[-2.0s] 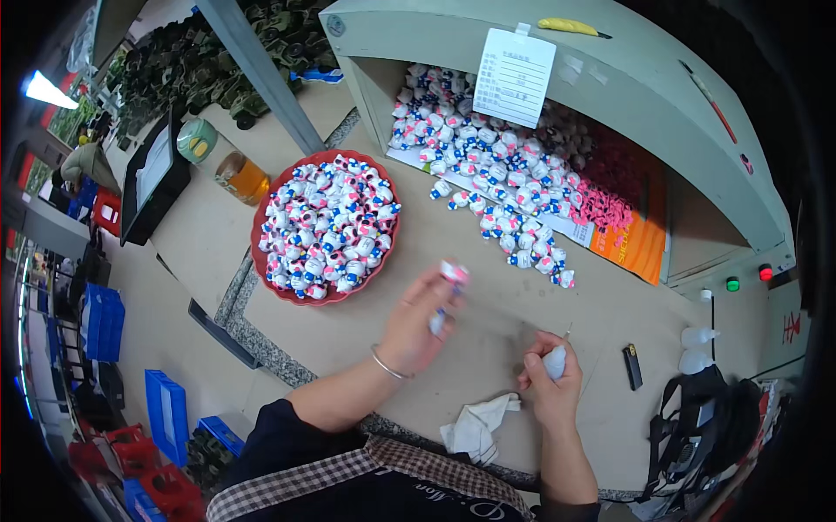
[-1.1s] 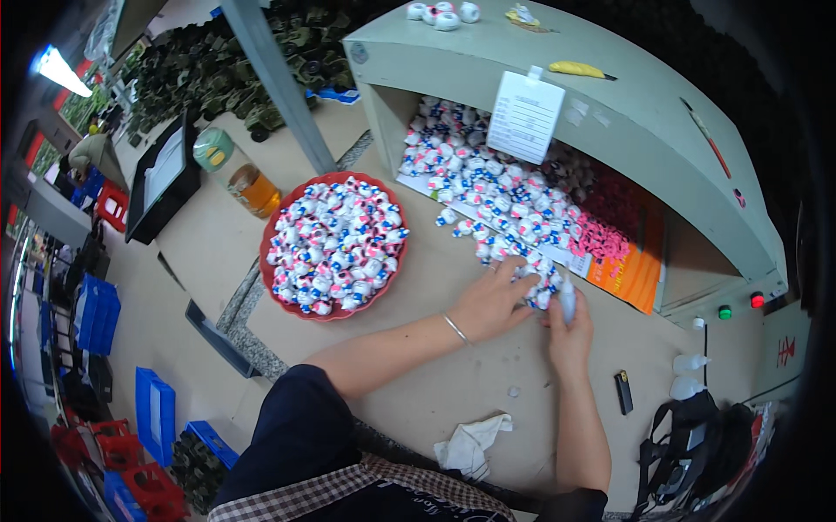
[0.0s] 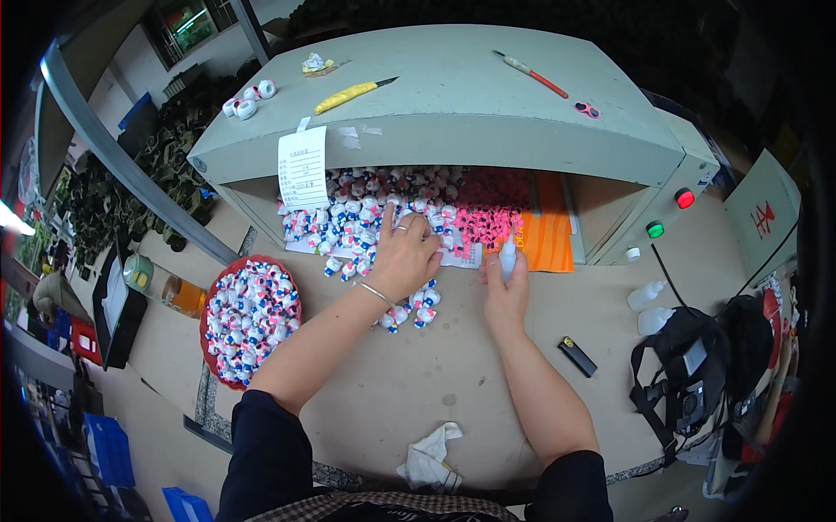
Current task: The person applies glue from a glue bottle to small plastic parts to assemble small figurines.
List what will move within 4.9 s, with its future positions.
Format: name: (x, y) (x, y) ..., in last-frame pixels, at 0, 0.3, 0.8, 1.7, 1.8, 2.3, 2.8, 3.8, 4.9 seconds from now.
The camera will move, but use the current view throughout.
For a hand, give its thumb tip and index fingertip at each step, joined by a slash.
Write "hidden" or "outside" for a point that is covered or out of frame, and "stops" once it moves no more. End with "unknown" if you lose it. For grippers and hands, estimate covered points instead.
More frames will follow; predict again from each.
round white figurine head: hidden hidden hidden hidden hidden (427, 191) (283, 77) (303, 89) (303, 89)
left hand: (439, 254)/(439, 239) (453, 219)/(457, 202) (395, 197)/(398, 182) (428, 193)/(438, 184) (425, 191)/(434, 180) (421, 183)/(432, 179) (296, 91)/(302, 66) (435, 196)/(444, 191) (427, 233)/(429, 212)
right hand: (493, 255)/(501, 248) (503, 244)/(510, 236) stops

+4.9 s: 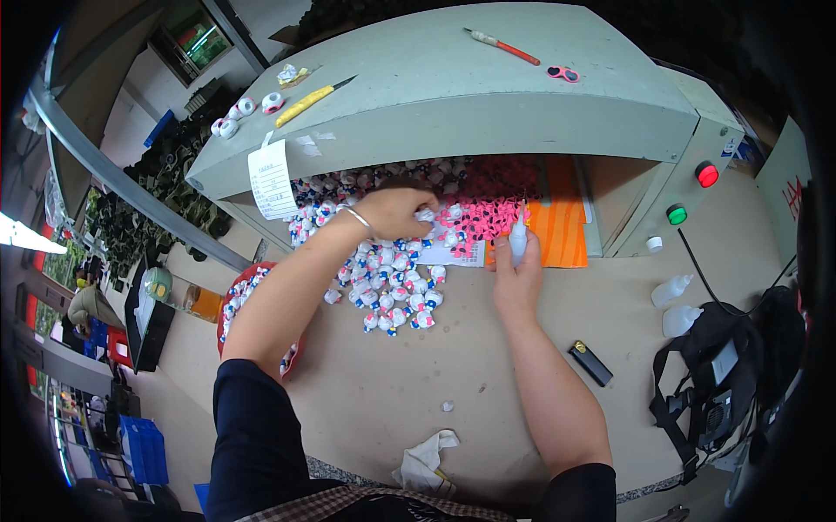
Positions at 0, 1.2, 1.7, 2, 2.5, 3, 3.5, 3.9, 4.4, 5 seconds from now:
small translucent glue bottle: (517, 240) (517, 241) (468, 252) (475, 251) (451, 205) (485, 247) (519, 226) (503, 248) (485, 269) (500, 265)
white cat figurine with pink and blue details: hidden (461, 212) (447, 195) (386, 212) hidden hidden hidden hidden hidden hidden
left hand: (428, 231)/(431, 208) (454, 216)/(468, 201) (445, 205)/(455, 187) (379, 221)/(387, 204) (405, 247)/(416, 235) (450, 266)/(459, 245) (421, 245)/(420, 235) (458, 231)/(460, 223) (449, 272)/(456, 271) (444, 285)/(448, 276)
right hand: (504, 236)/(514, 228) (503, 237)/(513, 228) (460, 258)/(477, 225) (465, 255)/(477, 231) (446, 217)/(450, 204) (479, 253)/(487, 231) (501, 235)/(508, 218) (488, 255)/(490, 244) (479, 274)/(483, 259) (487, 275)/(489, 263)

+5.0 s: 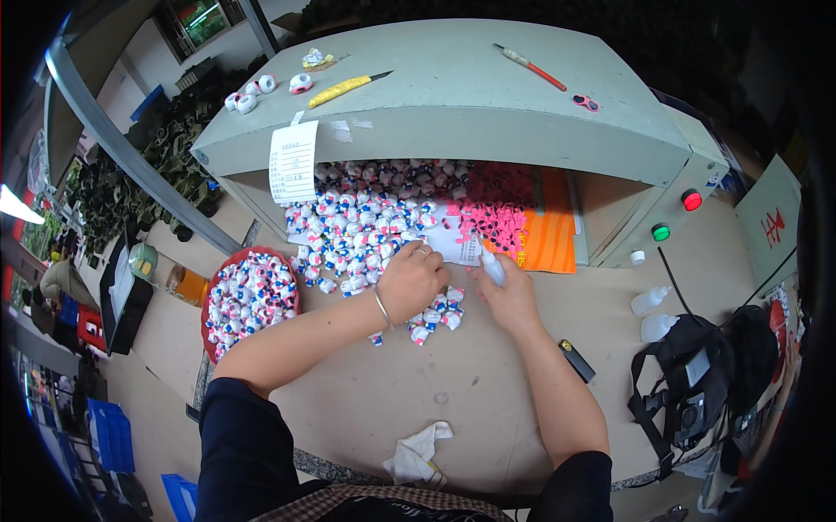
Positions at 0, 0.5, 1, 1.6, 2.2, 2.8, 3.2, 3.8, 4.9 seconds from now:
small translucent glue bottle: (492, 266) (481, 273) (477, 280) (500, 276) (530, 248) (527, 248) stops
left hand: (438, 282)/(442, 273) (448, 291)/(464, 279) (448, 300)/(464, 277) (466, 298)/(484, 270) (463, 168)/(464, 153) (468, 174)/(467, 158) (458, 172)/(458, 157) (419, 263)/(427, 240) (447, 184)/(451, 174)
right hand: (480, 275)/(482, 264) (475, 281)/(481, 263) (471, 287)/(477, 265) (482, 275)/(478, 264) (518, 245)/(525, 234) (514, 243)/(521, 235) stops

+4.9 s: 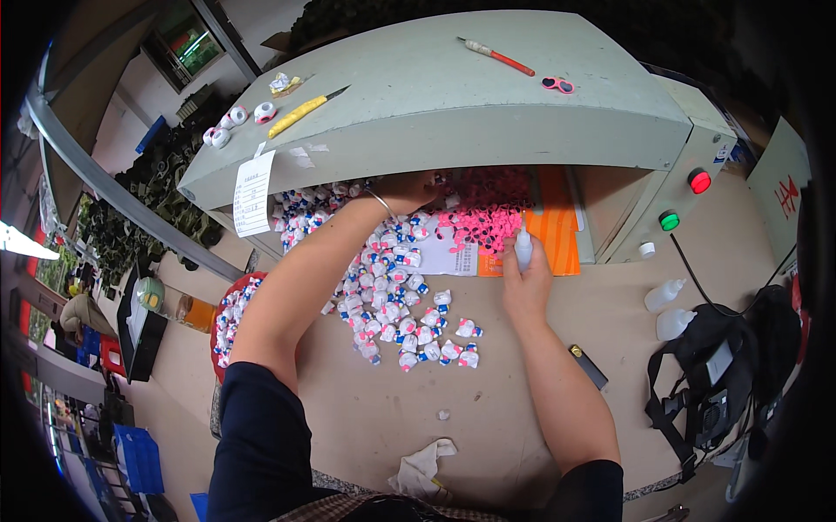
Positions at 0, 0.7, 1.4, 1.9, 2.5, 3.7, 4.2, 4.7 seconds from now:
left hand: (440, 191)/(444, 181) (419, 280)/(429, 265) (443, 156)/(445, 146) (452, 147)/(453, 137) (425, 200)/(427, 185) (436, 153)/(438, 137) (448, 177)/(452, 175) (438, 190)/(443, 184)

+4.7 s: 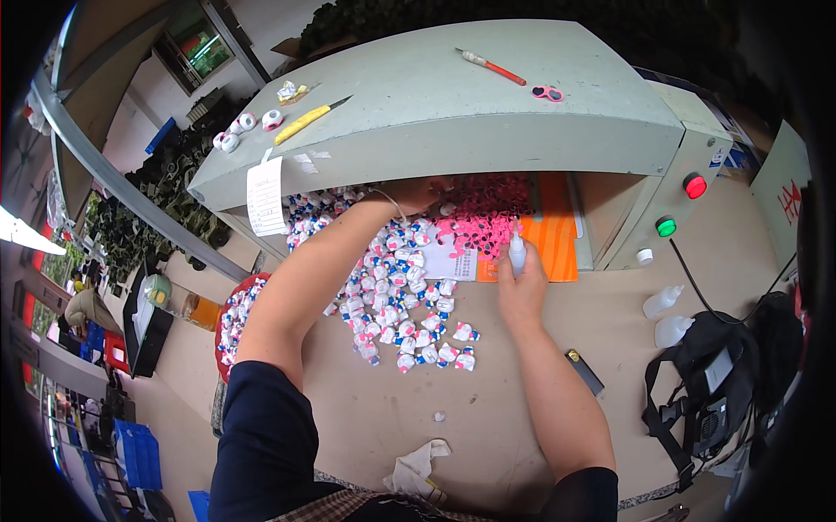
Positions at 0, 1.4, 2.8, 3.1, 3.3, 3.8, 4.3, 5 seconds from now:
small translucent glue bottle: (517, 253) (477, 322) (460, 396) stops
left hand: (439, 196)/(445, 190) (418, 393)/(429, 371) (400, 388)/(408, 362) stops
right hand: (505, 250)/(514, 242) (472, 328)/(483, 300) (455, 400)/(466, 384) (455, 397)/(464, 382) unknown

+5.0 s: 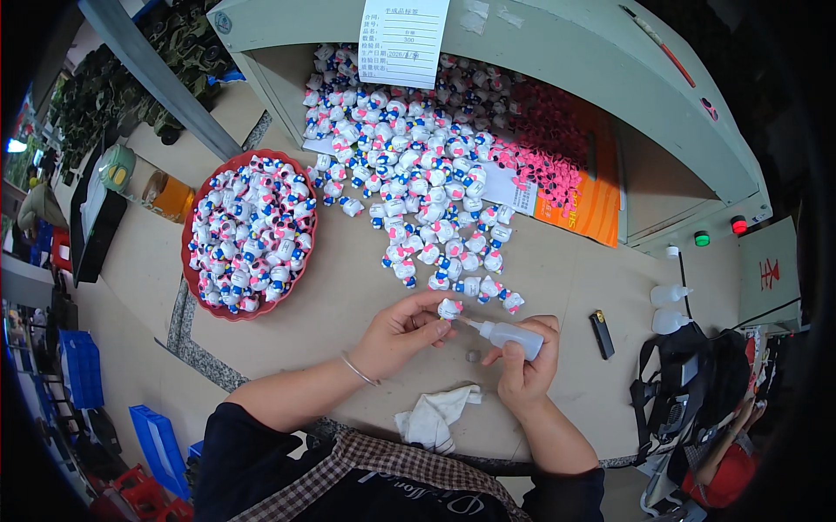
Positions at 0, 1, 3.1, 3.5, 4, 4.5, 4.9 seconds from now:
small translucent glue bottle: (513, 339) (560, 308) (486, 340) (507, 337) (511, 318) (499, 324) (512, 321)
white cat figurine with pink and blue details: hidden (447, 310) (449, 327) (286, 231) hidden hidden hidden
white cat figurine with pink and blue details: hidden hidden hidden hidden (400, 277) (404, 355) (435, 342)
right hand: (508, 343)/(519, 326) (552, 311)/(563, 299) (455, 340)/(461, 323) (478, 330)/(489, 305) (493, 322)/(500, 296) (485, 327)/(493, 299) (494, 330)/(510, 295)

